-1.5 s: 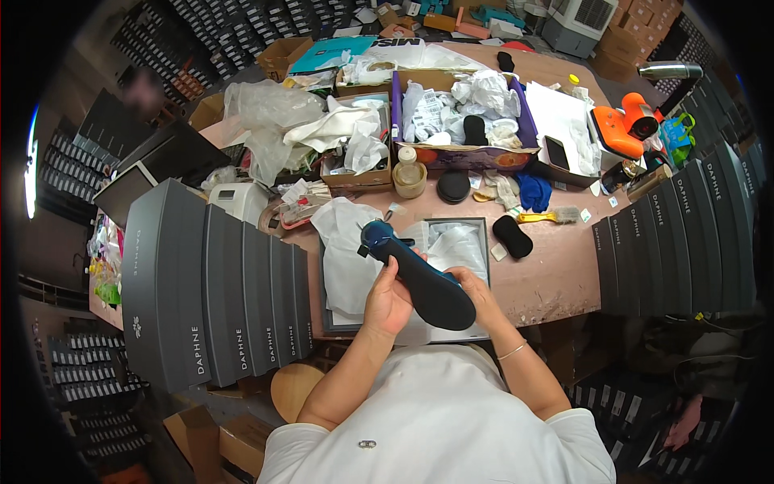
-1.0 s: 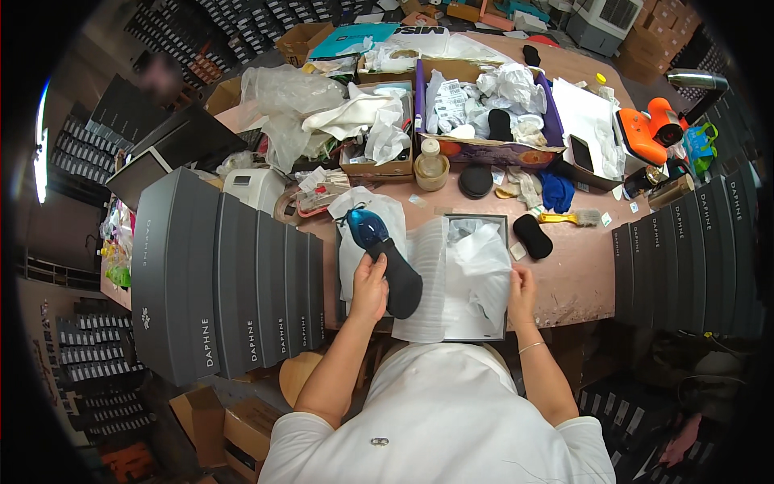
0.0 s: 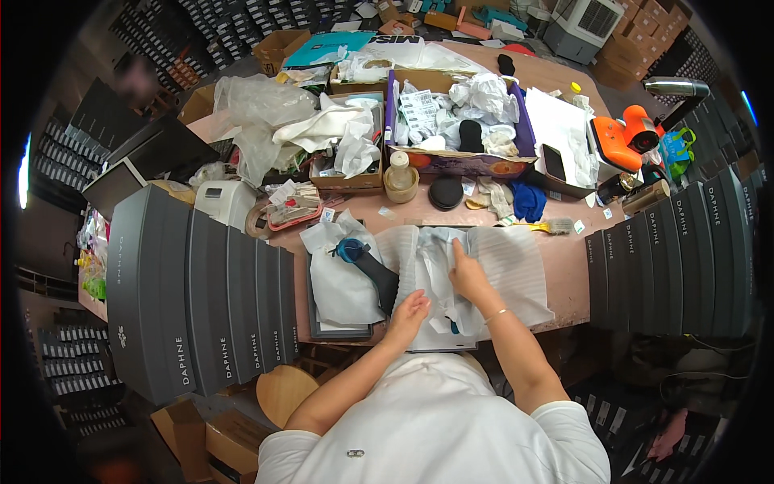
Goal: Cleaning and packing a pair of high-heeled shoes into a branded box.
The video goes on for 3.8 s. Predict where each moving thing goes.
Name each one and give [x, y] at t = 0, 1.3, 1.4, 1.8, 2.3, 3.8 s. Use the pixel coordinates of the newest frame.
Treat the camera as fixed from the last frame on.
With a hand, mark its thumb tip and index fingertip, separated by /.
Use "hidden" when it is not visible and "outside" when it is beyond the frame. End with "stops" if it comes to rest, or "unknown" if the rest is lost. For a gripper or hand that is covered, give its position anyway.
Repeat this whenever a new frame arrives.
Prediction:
teal high-heeled sandal: [440, 286] [460, 295] [492, 267] [505, 270] [422, 271] [428, 272]
white translucent shoe bag: [438, 272] [423, 202] [453, 207] [522, 260] stops
white ribbed foam wrapping sheet: [472, 276] [472, 276] [472, 276] [472, 276] [494, 282] [436, 264]
small off-white cleaning cloth: [496, 196] [496, 196] [496, 196] [496, 196] [496, 196] [474, 292]
left hand: [429, 303]/[427, 293] [330, 171]/[346, 157] [369, 210]/[384, 198] [454, 289]/[451, 272] [431, 279]/[442, 265] [428, 270]/[448, 264]
right hand: [451, 267]/[459, 239] [480, 336]/[489, 305] [499, 319]/[507, 298] [541, 307]/[503, 288] [484, 287]/[482, 269] [484, 295]/[485, 286]

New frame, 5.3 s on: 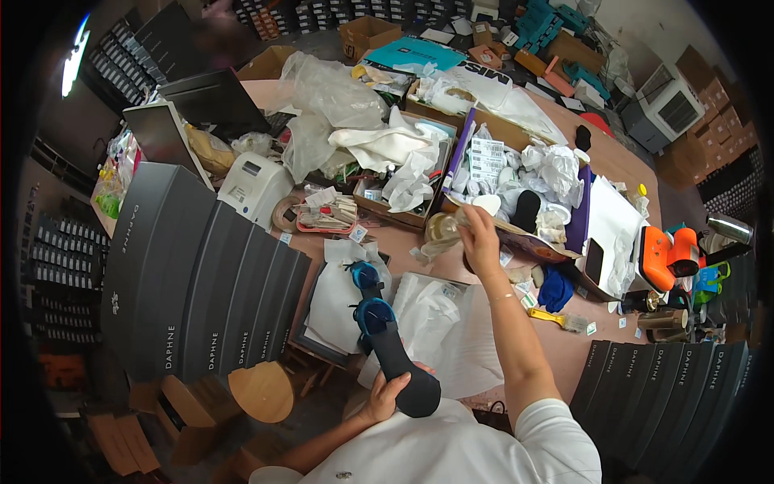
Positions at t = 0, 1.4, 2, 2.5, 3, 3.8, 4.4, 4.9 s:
teal high-heeled sandal: [394, 357] [366, 364] [388, 366] [387, 368] [394, 370] [408, 370] [407, 378] [413, 376]
small off-white cleaning cloth: [435, 246] [461, 285] [428, 394] [423, 410] [422, 365] [471, 373] [441, 413] [438, 395]
left hand: [407, 373]/[408, 345] [362, 359]/[382, 348] [396, 363]/[412, 360] [389, 360]/[407, 360] [393, 357]/[409, 357] [401, 362]/[421, 363] [404, 372]/[423, 373] [411, 374]/[427, 375]
right hand: [464, 227]/[470, 204] [473, 289]/[474, 270] [428, 396]/[429, 389] [424, 405]/[426, 401] [426, 380]/[427, 377] [468, 367]/[469, 361] [438, 418]/[439, 412] [437, 409]/[439, 404]

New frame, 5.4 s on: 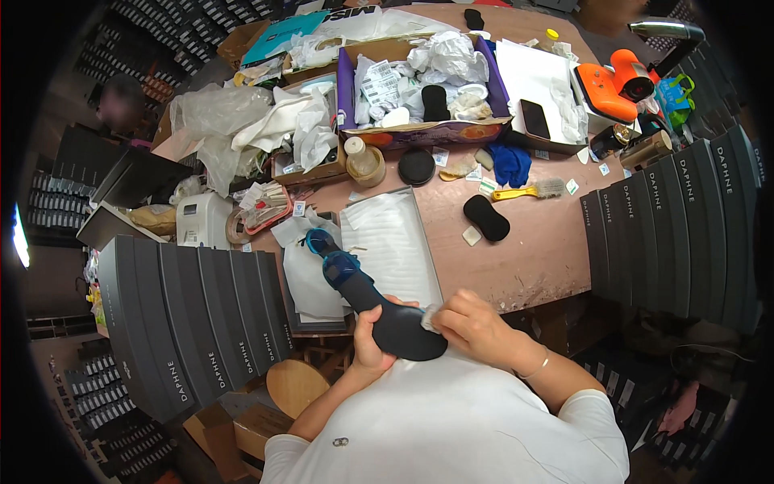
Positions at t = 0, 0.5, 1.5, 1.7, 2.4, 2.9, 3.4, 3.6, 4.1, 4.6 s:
teal high-heeled sandal: [382, 311] [377, 311] [373, 305] [376, 301] [369, 305] [376, 305] [394, 277] [382, 264] [370, 240] [372, 249]
small off-white cleaning cloth: [432, 318] [404, 314] [399, 301] [421, 275] [394, 295] [393, 299] [467, 207] [500, 167] stops
black peanut-shaped sponge: [486, 218] [486, 218] [486, 218] [486, 218] [486, 218] [486, 218] [486, 218] [486, 218] [440, 166] [436, 254]
left hand: [376, 307]/[397, 301] [371, 300]/[394, 295] [365, 296]/[387, 290] [364, 294]/[386, 287] [364, 296]/[384, 288] [369, 297]/[389, 289] [388, 275]/[405, 266] [377, 261]/[393, 250] [370, 239]/[382, 226] [360, 245]/[377, 235]
right hand: [436, 327]/[436, 323] [413, 323]/[409, 314] [405, 306]/[404, 299] [435, 268]/[436, 261] [408, 305]/[401, 295] [405, 311]/[403, 305] [494, 182]/[497, 175] [498, 193]/[503, 179] [443, 183]/[439, 161] [446, 272]/[428, 256]

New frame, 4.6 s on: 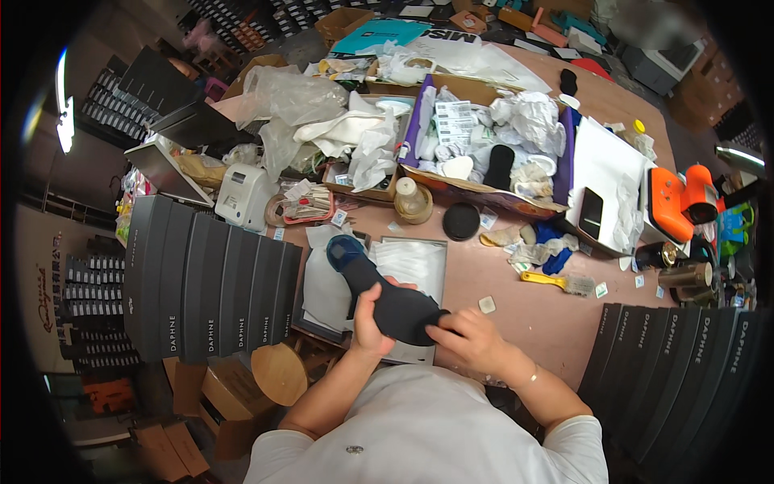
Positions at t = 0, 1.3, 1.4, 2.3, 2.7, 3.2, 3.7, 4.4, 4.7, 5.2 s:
teal high-heeled sandal: [385, 294] [350, 323] [345, 314] [356, 320] [451, 367] [445, 357] [405, 345] [360, 336] [355, 346] [351, 301]
white translucent shoe bag: [325, 283] [325, 283] [325, 283] [325, 283] [325, 283] [311, 260] [301, 227] [307, 290] [307, 301] [327, 293]
black peanut-shaped sponge: [438, 324] [479, 316] stops
left hand: [375, 286]/[394, 282] [346, 327]/[352, 307] [336, 315]/[331, 287] [346, 295]/[337, 272] [324, 266]/[321, 243] [288, 228]/[293, 226] [288, 275]/[286, 267] [292, 322]/[293, 294] [314, 350]/[317, 323] [323, 370]/[328, 358]
right hand: [440, 341]/[429, 323] [366, 344]/[376, 306] [361, 350]/[368, 328] [382, 397]/[403, 344] [427, 406]/[452, 362] [464, 405]/[429, 371] [452, 400]/[401, 378] [381, 345]/[360, 328] [388, 365]/[356, 349] [347, 296]/[345, 285]

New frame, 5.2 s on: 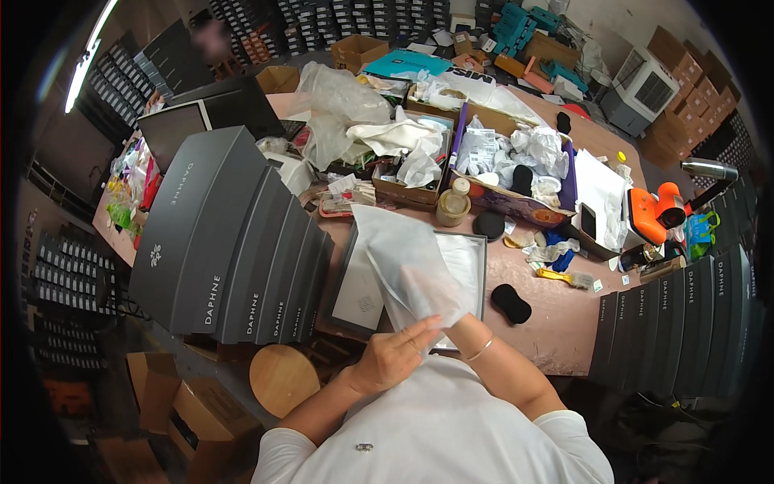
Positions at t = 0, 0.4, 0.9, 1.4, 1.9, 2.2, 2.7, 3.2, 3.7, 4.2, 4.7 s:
teal high-heeled sandal: [411, 284] [377, 311] [404, 311] [456, 336] [437, 323] [442, 324] [440, 322] [416, 283] [356, 277] [366, 285] [366, 285]
white translucent shoe bag: [406, 266] [385, 285] [395, 301] [405, 319] [395, 308] [386, 317] [381, 322] [406, 277] [354, 271] [355, 287] [355, 287]
white ribbed foam wrapping sheet: [460, 272] [460, 272] [460, 272] [460, 272] [460, 272] [460, 272] [460, 272] [460, 272] [460, 272] [469, 295] [459, 278]
left hand: [408, 342]/[426, 321] [355, 332]/[355, 300] [417, 362]/[423, 334] [349, 266]/[363, 266] [377, 292]/[375, 279] [397, 280]/[395, 268] [399, 298]/[397, 291] [430, 338]/[429, 329] [340, 310]/[338, 307] [406, 293]/[397, 277] [405, 272]/[396, 260]
right hand: [411, 278]/[403, 270] [390, 332]/[398, 315] [421, 326]/[416, 311] [502, 336]/[467, 325] [501, 324]/[459, 319] [514, 328]/[471, 323] [513, 332]/[468, 327] [428, 301]/[419, 289] [356, 322]/[355, 293] [518, 318]/[515, 318] [430, 296]/[435, 276]

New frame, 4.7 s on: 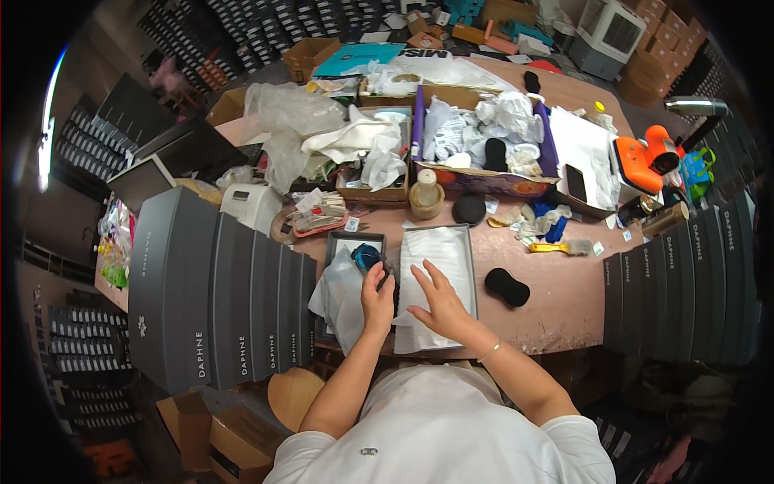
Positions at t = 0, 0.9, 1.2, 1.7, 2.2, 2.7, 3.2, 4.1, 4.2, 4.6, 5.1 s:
teal high-heeled sandal: [373, 266] [398, 306] [498, 298] [550, 309] [550, 309] [550, 309] [550, 309] [473, 302] [472, 307] [490, 305] [569, 317]
white translucent shoe bag: hidden hidden hidden hidden [440, 286] [401, 220] [396, 240] [432, 268] [428, 255] [482, 284] [567, 311]
white ribbed foam wrapping sheet: [433, 286] [437, 286] [437, 286] [449, 294] [499, 275] [436, 287] [442, 311] stops
left hand: [390, 275]/[380, 263] [396, 319]/[409, 309] [402, 285]/[396, 264] [466, 241]/[465, 245] [435, 251]/[431, 245] [399, 234]/[382, 246] [366, 261]/[375, 246] [402, 288]/[419, 249] [419, 297]/[439, 261] [482, 357]/[513, 339] [519, 374]/[554, 351]
right hand: [416, 299]/[418, 277] [466, 305]/[441, 289] [512, 344]/[510, 329] [516, 368]/[522, 354] [498, 305]/[510, 282] [422, 317]/[424, 294] [544, 342]/[565, 313] [534, 316]/[497, 311] [535, 325]/[503, 317] [521, 340]/[507, 318] [541, 320]/[548, 309]

